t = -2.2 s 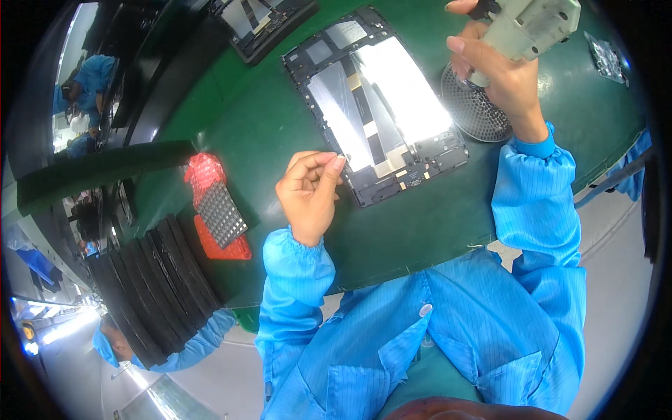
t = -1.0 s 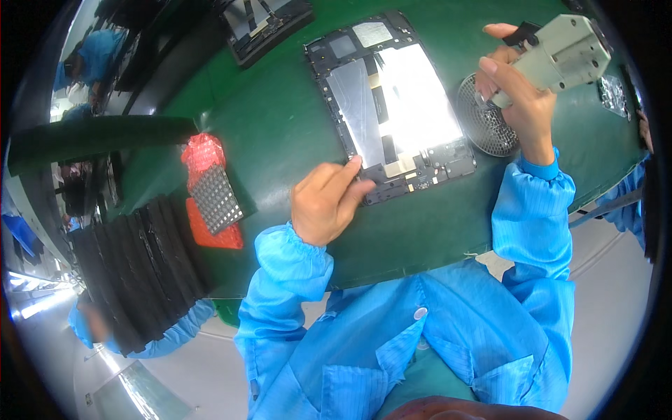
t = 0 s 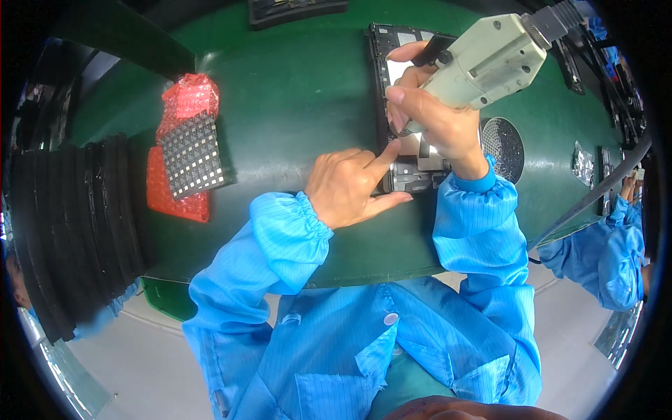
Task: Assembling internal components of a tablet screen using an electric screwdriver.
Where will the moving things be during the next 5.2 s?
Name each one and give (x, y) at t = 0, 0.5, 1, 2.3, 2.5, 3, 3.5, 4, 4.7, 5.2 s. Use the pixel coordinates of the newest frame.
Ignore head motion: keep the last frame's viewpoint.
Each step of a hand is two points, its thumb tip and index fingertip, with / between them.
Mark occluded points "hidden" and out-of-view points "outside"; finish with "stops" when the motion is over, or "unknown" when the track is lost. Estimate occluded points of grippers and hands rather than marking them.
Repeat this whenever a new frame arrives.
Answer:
electric screwdriver: (483, 65) (474, 68) (484, 89) (442, 63) (445, 61) (579, 126) (562, 124) (541, 108) (578, 144) (516, 111)
black panel of small circuit parts: (193, 156) (193, 156) (193, 156) (299, 151) (313, 148) (307, 153) (291, 160) (248, 137) stops
left hand: (402, 197)/(394, 145) (400, 198)/(392, 144) (299, 156)/(282, 108) (295, 193)/(307, 107) (295, 176)/(296, 102) (277, 146)/(266, 119) (260, 143)/(253, 136) (337, 135)/(331, 127) (367, 157)/(372, 149) (334, 126)/(331, 118)
right hand: (391, 90)/(390, 58) (384, 97)/(388, 70) (398, 101)/(404, 72) (380, 102)/(376, 70) (383, 100)/(378, 68) (509, 102)/(511, 62) (523, 108)/(529, 89) (498, 101)/(503, 87) (515, 122)/(521, 92) (419, 118)/(424, 80)

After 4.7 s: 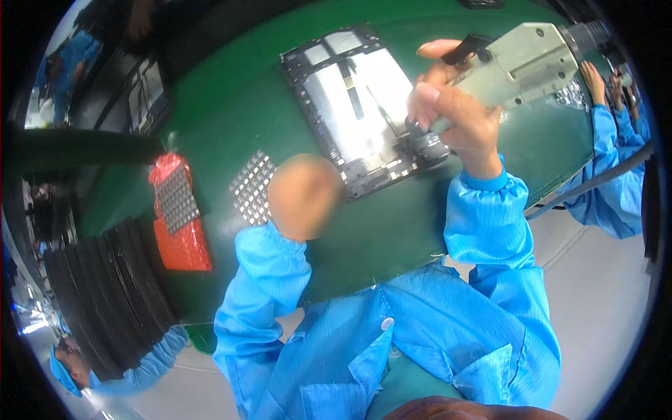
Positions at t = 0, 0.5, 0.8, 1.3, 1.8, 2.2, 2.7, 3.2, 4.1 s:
electric screwdriver: (514, 68) (411, 75) (407, 74) (402, 98) (497, 94) (465, 116) (368, 103) (338, 102) (471, 33)
open tablet assembly: (362, 108) (362, 108) (362, 108) (362, 108) (362, 108) (350, 81) (258, 5) (230, 31) (230, 31)
left hand: (324, 174)/(324, 167) (283, 160)/(278, 153) (283, 159)/(279, 154) (277, 156)/(271, 148) (262, 160)/(267, 145) (365, 174)/(360, 140) (268, 66)/(256, 51) (303, 83)/(287, 67) (369, 129)/(335, 65)
right hand: (423, 85)/(421, 49) (323, 132)/(315, 94) (320, 131)/(314, 94) (311, 151)/(306, 121) (388, 131)/(382, 63) (391, 186)/(365, 122) (354, 145)/(340, 111) (348, 146)/(346, 115) (446, 69)/(453, 39)

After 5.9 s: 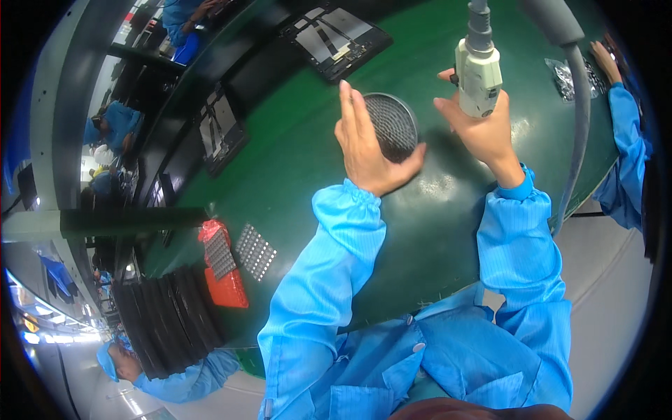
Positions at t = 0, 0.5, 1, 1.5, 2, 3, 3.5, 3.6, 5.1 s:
electric screwdriver: (478, 76) (463, 73) (466, 58) (457, 53) (460, 50) (489, 56) (513, 55) (513, 54) (507, 40)
open tablet assembly: (338, 40) (338, 40) (338, 40) (338, 40) (338, 40) (338, 40) (338, 40) (338, 40) (374, 196)
round screw tray: (385, 128) (378, 102) (436, 185) (444, 191) (452, 188) (465, 176) (477, 157) stops
left hand: (415, 142)/(351, 85) (402, 109)/(343, 66) (397, 157)/(374, 131) (425, 164)/(404, 126) (419, 167)/(399, 127) (426, 154)/(415, 166) (422, 162)/(419, 170) (386, 146)/(380, 132) (390, 284)/(379, 259)
right hand: (438, 102)/(441, 78) (432, 101)/(434, 79) (449, 78)/(450, 51) (450, 78)/(440, 65) (452, 74)/(444, 64) (474, 71)/(473, 37) (493, 58)/(497, 37) (495, 57)/(502, 36) (476, 64)/(476, 40)

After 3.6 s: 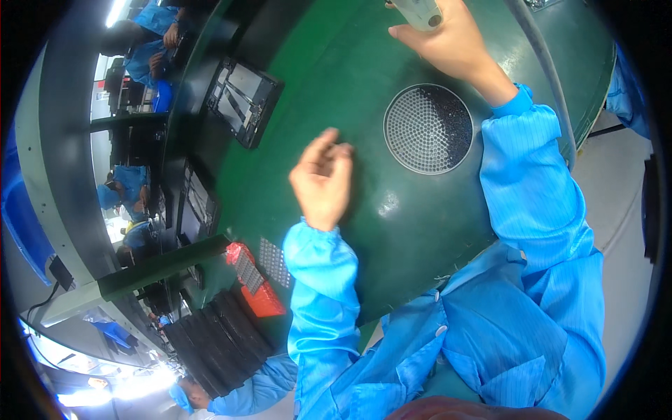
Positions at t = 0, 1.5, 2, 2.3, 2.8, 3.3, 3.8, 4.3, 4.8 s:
electric screwdriver: (419, 12) outside outside outside (388, 62) (393, 56) (413, 46) (403, 70) (404, 45)
open tablet assembly: (244, 102) (340, 200) (336, 207) (342, 194) (339, 188) stops
left hand: (342, 148)/(334, 136) (389, 268)/(368, 250) (317, 208)/(275, 196) (312, 198)/(275, 181) (305, 190)/(287, 176) (309, 194)/(305, 185) (319, 234)/(315, 228) (337, 242)/(333, 235) (350, 247)/(334, 237)
right hand: (400, 25)/outside (390, 38)/(381, 13) (395, 35)/(390, 7) (377, 62)/(369, 19) (365, 116)/(352, 76) (355, 113)/(353, 84) (366, 104)/(354, 70) (357, 113)/(353, 69) (368, 99)/(357, 76)

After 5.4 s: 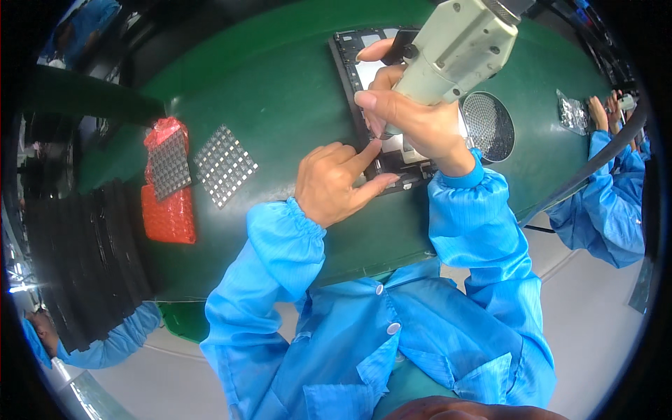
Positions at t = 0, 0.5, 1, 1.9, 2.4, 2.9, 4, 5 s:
electric screwdriver: (457, 52) (442, 53) (439, 55) (531, 85) (544, 83) (521, 81) (457, 69) (460, 80)
black panel of small circuit parts: (225, 166) (225, 166) (225, 166) (268, 166) (258, 175) (246, 178) hidden (241, 173)
left hand: (388, 180)/(374, 148) (390, 180)/(375, 147) (388, 179)/(374, 149) (261, 169)/(233, 143) (239, 180)/(217, 156) (218, 166)/(214, 152) (285, 151)/(282, 147) (244, 137)/(249, 120)
right hand: (359, 96)/(363, 58) (353, 94)/(356, 64) (351, 100)/(356, 67) (447, 87)/(451, 48) (486, 81)/(495, 67) (471, 78)/(477, 64) (356, 110)/(360, 68) (365, 111)/(369, 77)

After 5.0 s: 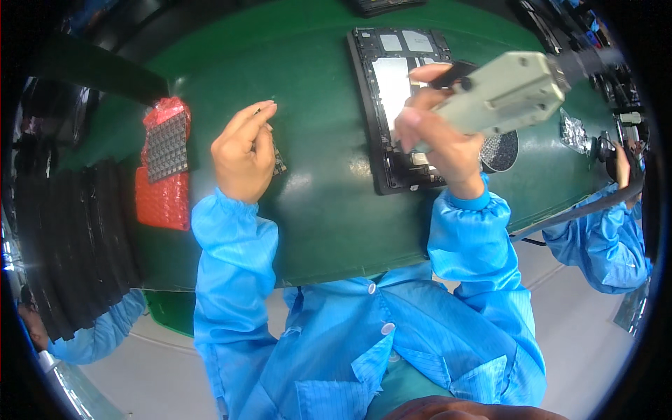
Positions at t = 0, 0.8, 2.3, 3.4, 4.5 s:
electric screwdriver: (502, 94) (566, 127) (461, 100) (521, 87) (534, 90)
open tablet assembly: (406, 108) (378, 103) hidden outside outside
open tablet assembly: (388, 5) (388, 5) outside (374, 139) (394, 133)
left hand: (264, 121)/(272, 104) (410, 188)/(396, 143) (300, 6)/outside (358, 227)/(369, 192) (369, 102)/(367, 80)
right hand: (407, 110)/(414, 77) (504, 105)/(511, 72) (451, 120)/(458, 90) (466, 96)/(472, 70) (495, 84)/(501, 70)

